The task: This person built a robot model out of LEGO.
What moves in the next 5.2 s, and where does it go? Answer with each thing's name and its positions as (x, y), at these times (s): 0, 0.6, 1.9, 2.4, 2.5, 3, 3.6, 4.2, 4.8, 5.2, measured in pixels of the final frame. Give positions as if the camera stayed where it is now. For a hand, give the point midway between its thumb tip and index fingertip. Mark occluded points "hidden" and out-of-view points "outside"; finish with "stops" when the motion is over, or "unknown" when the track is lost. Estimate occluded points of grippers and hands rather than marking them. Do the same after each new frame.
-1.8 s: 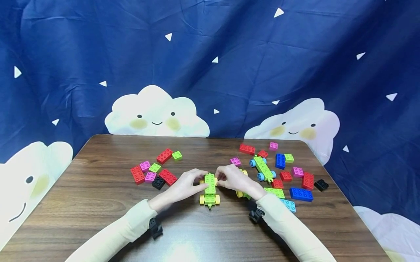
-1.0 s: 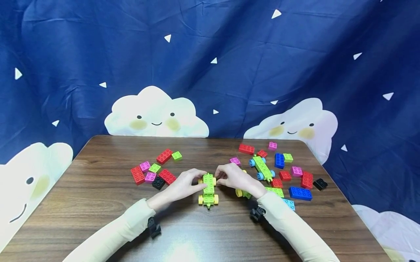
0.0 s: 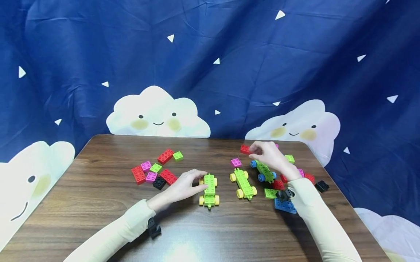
small red square brick: (264, 155) (264, 155) (264, 155) (266, 157) (266, 156) (270, 154) (263, 152) (241, 157) (225, 168) (219, 173)
left hand: (212, 179) (212, 180) (211, 180) (211, 181) (210, 181) (209, 182) (208, 187) stops
right hand: (254, 154) (271, 150) (272, 157) (272, 157) (272, 158) (277, 155) (270, 151) (248, 158) (231, 168) (226, 173)

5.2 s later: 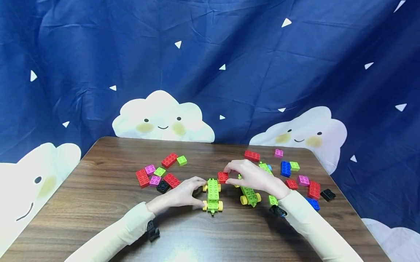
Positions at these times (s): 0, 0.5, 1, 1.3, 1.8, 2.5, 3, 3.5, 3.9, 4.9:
small red square brick: (223, 178) (216, 181) (214, 181) stops
right hand: (230, 178) (224, 182) (222, 182) stops

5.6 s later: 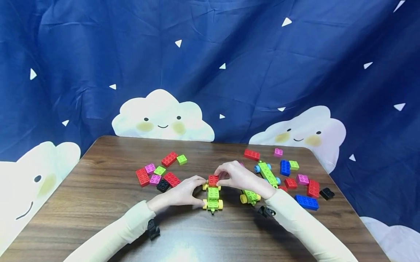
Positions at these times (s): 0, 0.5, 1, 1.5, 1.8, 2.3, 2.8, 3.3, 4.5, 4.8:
green LEGO car with yellow wheels and green brick on top: (213, 196) (213, 196) (213, 196) (213, 196) (213, 196) (214, 195) (213, 193) (213, 188) (212, 174) (212, 172)
small red square brick: (213, 180) (213, 180) (213, 180) (213, 180) (213, 180) (214, 180) (213, 178) (213, 173) (212, 160) (213, 158)
green LEGO car base with yellow wheels: (248, 191) (248, 191) (248, 191) (247, 190) (247, 189) (247, 189) (247, 191) (245, 192) (239, 197) (237, 199)
left hand: (211, 192) (211, 192) (211, 193) (211, 192) (212, 190) (215, 185) (216, 183) (216, 179) (215, 164) (215, 162)
right hand: (221, 181) (223, 178) (242, 172) (250, 178) (250, 179) (250, 179) (252, 181) (251, 183) (245, 187) (243, 189)

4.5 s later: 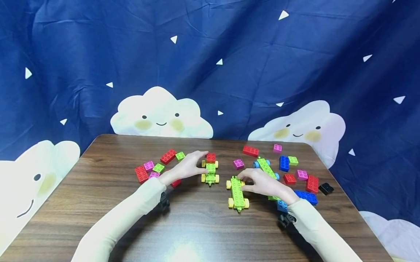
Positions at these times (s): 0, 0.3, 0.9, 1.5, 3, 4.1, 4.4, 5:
green LEGO car base with yellow wheels: (237, 194) (235, 195) (228, 198) (223, 199) (215, 200) stops
left hand: (213, 161) (213, 159) (213, 157) (213, 156) (213, 188) stops
right hand: (243, 184) (241, 185) (234, 187) (230, 188) (225, 189) (243, 164) (242, 163) (243, 167)

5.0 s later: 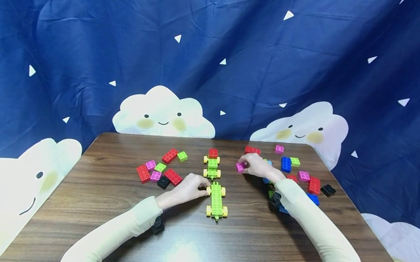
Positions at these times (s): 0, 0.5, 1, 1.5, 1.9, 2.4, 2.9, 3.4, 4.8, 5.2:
small pink square brick: (241, 167) (239, 169) (234, 174) (225, 182) (222, 188) (220, 190) stops
right hand: (245, 167) (244, 168) (239, 173) (230, 183) (226, 188) (223, 191) stops

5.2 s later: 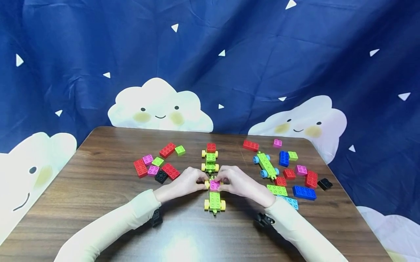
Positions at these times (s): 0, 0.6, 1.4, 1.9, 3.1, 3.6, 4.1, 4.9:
flat green rectangular plate: (277, 190) (277, 190) (276, 190) (276, 191) (261, 189) (248, 184) (233, 182) (221, 187)
right hand: (220, 186) (220, 186) (254, 181) (270, 189) (259, 189) (247, 182) (231, 180) (220, 184)

